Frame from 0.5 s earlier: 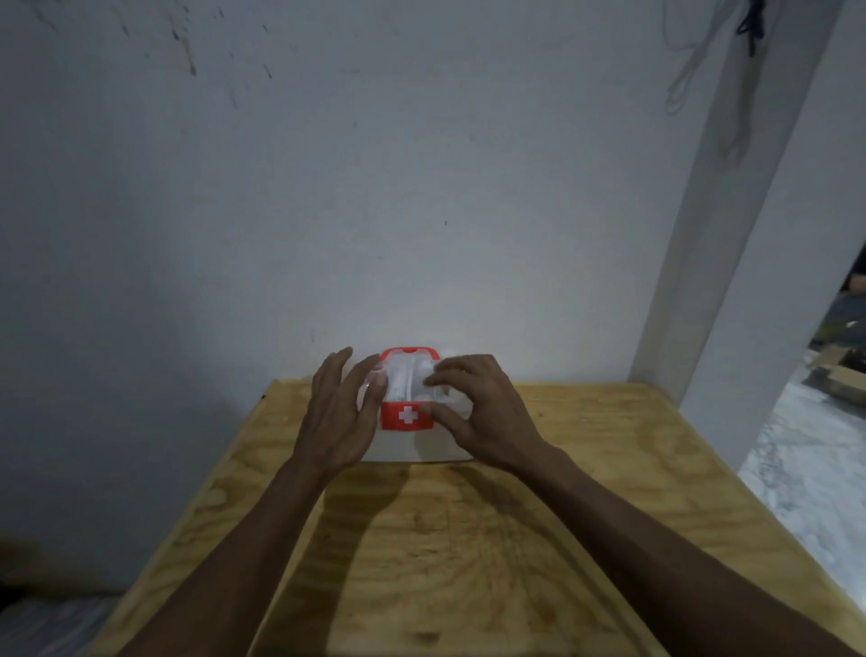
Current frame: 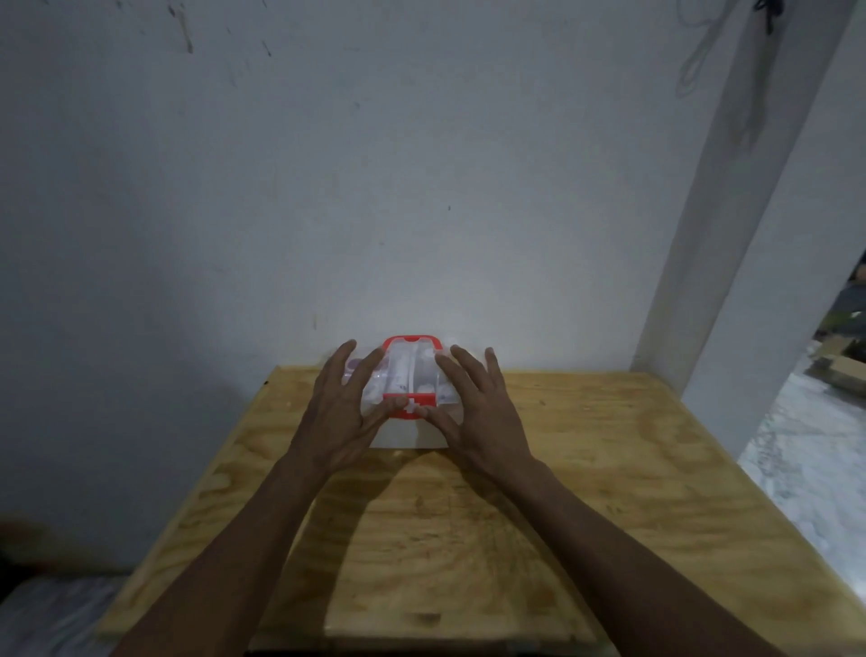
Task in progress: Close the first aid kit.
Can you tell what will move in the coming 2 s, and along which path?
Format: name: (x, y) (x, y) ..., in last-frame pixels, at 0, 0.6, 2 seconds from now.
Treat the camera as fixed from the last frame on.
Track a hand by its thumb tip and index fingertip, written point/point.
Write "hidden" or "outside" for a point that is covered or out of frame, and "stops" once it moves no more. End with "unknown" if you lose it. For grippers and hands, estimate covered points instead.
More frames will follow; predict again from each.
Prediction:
clear first aid kit with red latch and handle: (410, 393) (410, 386) (417, 362)
left hand: (402, 395)/(376, 348) (404, 392)/(379, 340) (411, 362)/(380, 327)
right hand: (416, 404)/(441, 353) (416, 390)/(448, 340) (429, 364)/(453, 324)

